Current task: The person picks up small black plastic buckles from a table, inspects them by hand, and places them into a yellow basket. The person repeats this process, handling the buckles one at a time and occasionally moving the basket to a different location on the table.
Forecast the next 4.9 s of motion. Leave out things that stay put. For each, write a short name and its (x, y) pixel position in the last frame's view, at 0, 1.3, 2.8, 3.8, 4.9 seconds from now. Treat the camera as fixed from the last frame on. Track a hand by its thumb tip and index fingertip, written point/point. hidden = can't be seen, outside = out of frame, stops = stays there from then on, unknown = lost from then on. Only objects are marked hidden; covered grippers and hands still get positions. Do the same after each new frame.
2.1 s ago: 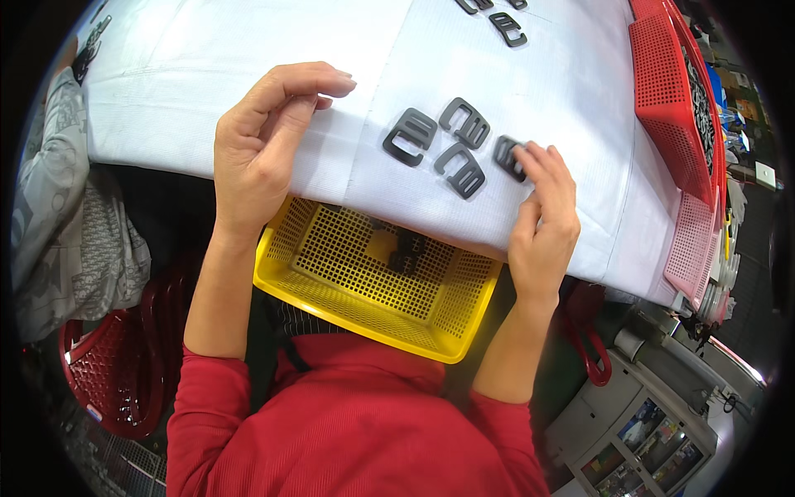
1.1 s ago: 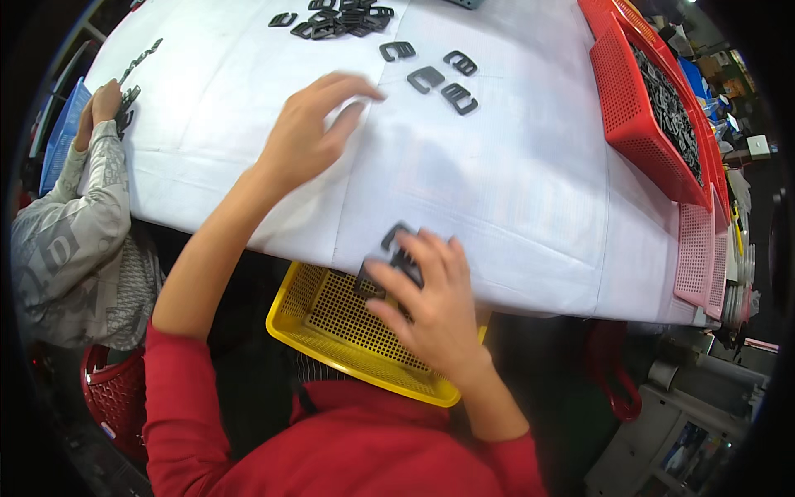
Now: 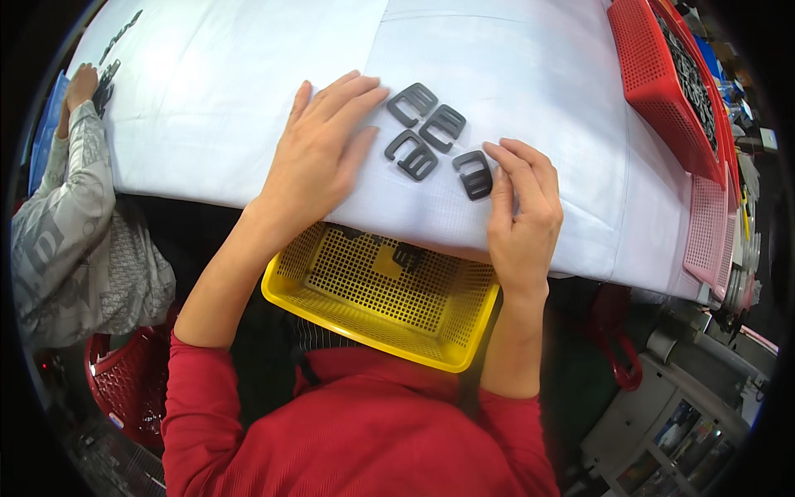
black plastic buckle: (473, 175) (423, 251) (457, 192) (457, 192) hidden
black plastic buckle: (412, 104) (412, 104) (412, 104) (416, 94) (375, 164)
left hand: (364, 128)/(388, 95) (421, 263)/(432, 248) (388, 217)/(428, 183) (409, 107)/(411, 74) (384, 152)/(377, 139)
right hand: (502, 178)/(493, 153) (421, 265)/(424, 226) (500, 224)/(511, 202) (502, 263)/(523, 249) (408, 181)/(405, 156)

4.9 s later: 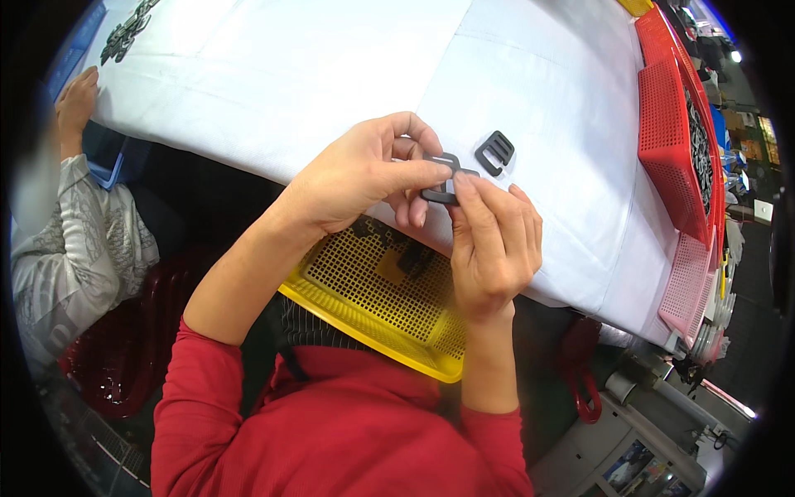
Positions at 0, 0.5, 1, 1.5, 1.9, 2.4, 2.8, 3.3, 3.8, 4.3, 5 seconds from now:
black plastic buckle: (445, 179) (450, 175) (447, 141) (450, 147) hidden hidden hidden hidden hidden hidden hidden
black plastic buckle: hidden hidden hidden hidden hidden hidden hidden (478, 197) (422, 209) stops
black plastic buckle: hidden hidden hidden hidden hidden hidden hidden (517, 186) (484, 251) stops
black plastic buckle: hidden hidden hidden hidden hidden hidden hidden (514, 132) (505, 146) (472, 172) (472, 172)
black plastic buckle: hidden hidden hidden hidden hidden hidden hidden (540, 162) (538, 162) (505, 202) (505, 202)
black plastic buckle: hidden hidden hidden hidden hidden hidden hidden (548, 127) (548, 127) (530, 135) (538, 191)
black plastic buckle: hidden hidden hidden hidden hidden hidden hidden (537, 103) (537, 103) (537, 103) (523, 142)
black plastic buckle: hidden hidden hidden hidden hidden hidden hidden (510, 101) (510, 101) (496, 122) (454, 122)
black plastic buckle: hidden hidden hidden hidden hidden (555, 53) (594, 101) stops
left hand: (448, 169)/(438, 153) (458, 166)/(443, 152) (446, 148)/(449, 118) (405, 88)/(413, 74) outside (532, 51)/(537, 40) (519, 176)/(542, 167) (447, 211)/(476, 188) (442, 141)/(505, 131) (439, 113)/(494, 114) (441, 62)/(500, 63)
right hand: (455, 200)/(465, 177) (469, 201)/(471, 183) (506, 205)/(527, 220) (432, 196)/(460, 134) (469, 283)/(470, 272) (476, 265)/(478, 257) (491, 248)/(490, 243) (508, 211)/(523, 190) (524, 182)/(541, 163) (527, 175)/(537, 145) (537, 140)/(538, 122)

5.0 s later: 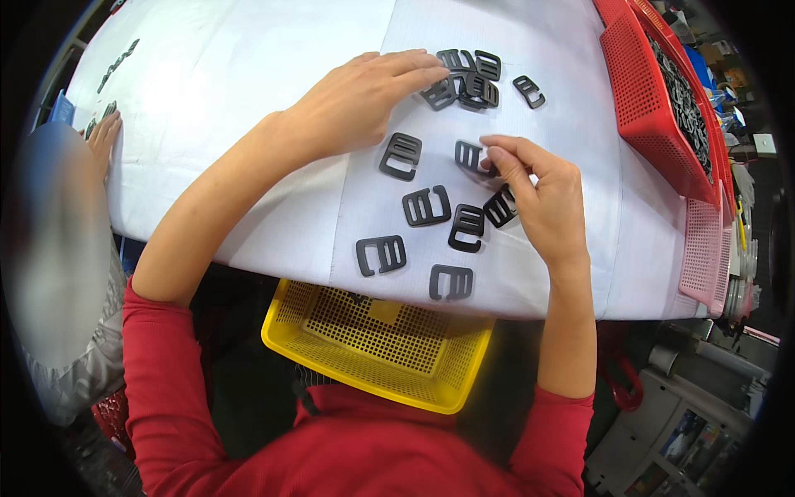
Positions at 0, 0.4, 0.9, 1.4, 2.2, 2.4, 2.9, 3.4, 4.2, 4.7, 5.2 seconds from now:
black plastic buckle: (451, 282) (451, 282) (451, 282) (451, 282) (451, 282) (451, 282) (451, 282) (451, 282) (451, 282) (451, 282) (418, 276)
black plastic buckle: (439, 92) (398, 129) (400, 121) stops
black plastic buckle: hidden (452, 88) (445, 84) (435, 88) (416, 99) stops
black plastic buckle: hidden (474, 95) (471, 93) (475, 117) stops
black plastic buckle: (479, 91) (500, 122) (506, 150) stops
left hand: (379, 95)/(438, 79) (381, 101)/(411, 95) (450, 96)/(455, 77) (422, 91)/(432, 75) (509, 368)/(512, 345) (517, 378)/(521, 363) (512, 384)/(523, 364) (514, 400)/(510, 391) (355, 258)/(364, 230) (280, 196)/(287, 182) (285, 199)/(292, 187)
right hand: (491, 151)/(489, 131) (526, 153)/(509, 118) (487, 111)/(487, 101) (517, 111)/(515, 105) (632, 39)/(626, 30) (701, 55)/(685, 38) unknown

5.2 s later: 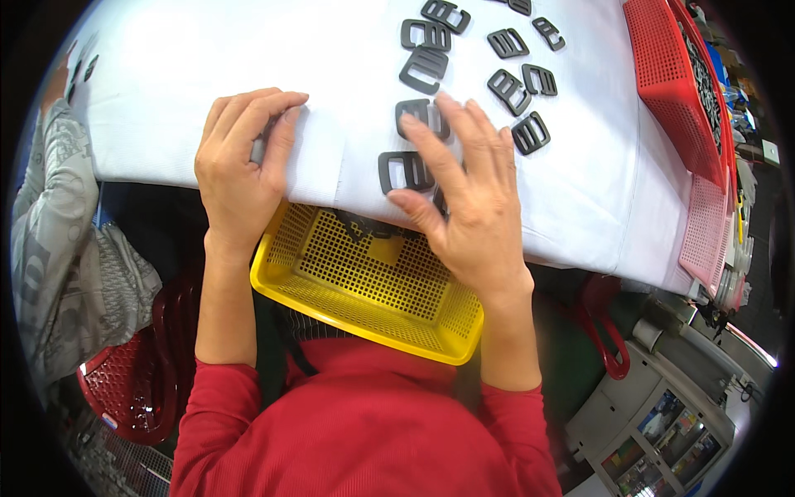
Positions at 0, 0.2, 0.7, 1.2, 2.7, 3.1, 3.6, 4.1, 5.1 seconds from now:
black plastic buckle: (405, 171) (395, 200) hidden hidden hidden hidden hidden hidden hidden
black plastic buckle: (420, 119) (409, 146) hidden hidden hidden hidden hidden hidden hidden
black plastic buckle: (530, 133) (530, 133) (526, 137) (502, 156) (502, 156) (502, 156) (502, 156) (502, 156) (495, 174)
black plastic buckle: (509, 92) (509, 92) (509, 92) (497, 106) (486, 116) (486, 116) (486, 116) (478, 102) (495, 106)
black plastic buckle: (424, 70) (424, 70) (422, 109) (418, 121) stops
black plastic buckle: (425, 35) (425, 35) (425, 35) (425, 76) stops
black plastic buckle: (508, 43) (508, 43) (508, 43) (508, 43) (508, 43) (497, 56) (510, 65) stops
black plastic buckle: (539, 80) (539, 80) (539, 80) (539, 80) (539, 80) (539, 80) (532, 128) (538, 128) (550, 127)
left hand: (290, 114)/(299, 100) (291, 113)/(300, 97) (374, 110)/(414, 94) (366, 70)/(427, 36) (251, 70)/(286, 51) (257, 72)/(288, 52) (256, 79)/(285, 59) (270, 78)/(304, 55) (400, 96)/(426, 68)
right hand: (405, 191)/(416, 133) (389, 232)/(393, 172) (504, 180)/(523, 149) (490, 146)/(511, 103) (522, 88)/(510, 64) (507, 68)/(500, 46) (536, 135)/(538, 107) (481, 116)/(491, 98) (497, 181)/(512, 157)

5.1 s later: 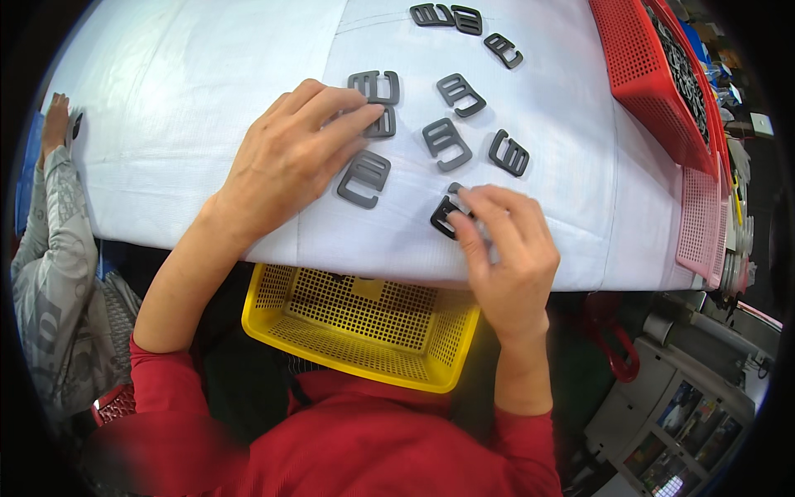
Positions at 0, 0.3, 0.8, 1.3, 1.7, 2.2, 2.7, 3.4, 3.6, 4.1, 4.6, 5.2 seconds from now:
black plastic buckle: (451, 212) (457, 212) (457, 212) (457, 212) (457, 210) (476, 193) (476, 192) (476, 192) (477, 196) hidden hidden hidden
black plastic buckle: (364, 179) (364, 179) (364, 179) (364, 179) (364, 179) (364, 179) (357, 171) (423, 166) (423, 166) hidden hidden hidden
black plastic buckle: (378, 122) (379, 125) (383, 127) (383, 127) (396, 137) (386, 129) (386, 129) (386, 129) (386, 129) hidden hidden hidden
black plastic buckle: (374, 87) (374, 87) (374, 87) (374, 87) (374, 87) (384, 85) (347, 101) (346, 103) (346, 103) (343, 111) hidden hidden
black plastic buckle: (461, 96) (461, 96) (461, 96) (461, 96) (461, 96) (461, 96) (461, 96) (461, 96) (461, 96) (416, 69) hidden hidden
left hand: (353, 144)/(372, 112) (349, 147)/(377, 111) (344, 157)/(373, 116) (347, 153)/(371, 116) (366, 138)/(383, 114) (360, 91)/(373, 62) (323, 86)/(328, 77) (319, 90)/(327, 79) (316, 83)/(323, 72) (304, 79)/(312, 69) (350, 72)/(364, 57) (327, 139)/(352, 96)
right hand: (458, 216)/(470, 192) (472, 161)/(478, 140) (473, 166)/(473, 143) (476, 163)/(479, 143) (461, 209)/(476, 176) (490, 178)/(496, 165) (354, 200)/(369, 165) (525, 164)/(542, 131) (453, 187)/(498, 102) (355, 192)/(341, 127) (402, 310)/(383, 282) (477, 155)/(471, 110)

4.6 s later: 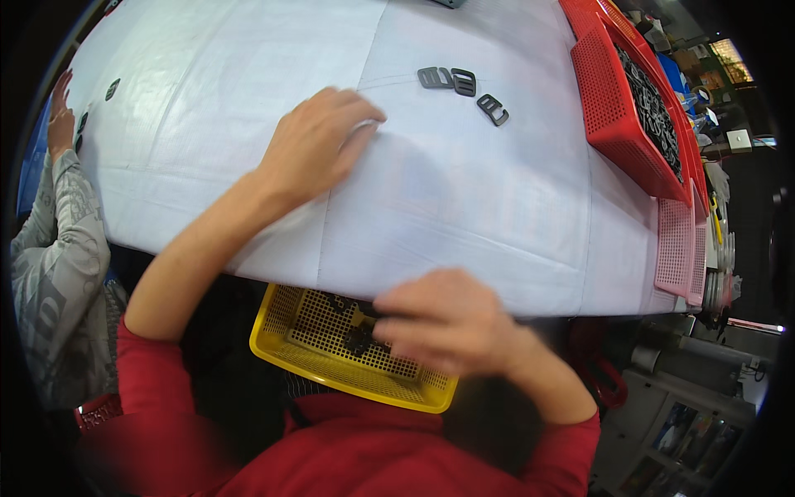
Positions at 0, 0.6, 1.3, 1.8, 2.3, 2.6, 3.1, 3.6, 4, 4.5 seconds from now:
yellow plastic basket: (356, 348) (356, 348) (356, 348) (352, 346) (250, 365) (210, 410) (380, 224) hidden hidden (536, 155)
black plastic buckle: (435, 78) (435, 78) (374, 212) hidden hidden hidden hidden hidden hidden hidden
left hand: (366, 125)/(378, 113) (345, 183)/(368, 147) (215, 243)/(230, 229) (298, 294)/(296, 281) (217, 397)/(199, 356) (205, 435)/(179, 401) (107, 227)/(148, 159) (335, 53)/(352, 49) (324, 57)/(344, 52) (309, 56)/(327, 52)
right hand: (403, 333)/(389, 307) (469, 201)/(465, 163) (392, 239)/(381, 198) (425, 367)/(418, 347) (327, 362)/(330, 337) (291, 423)/(270, 338) (629, 365)/(586, 270) unknown

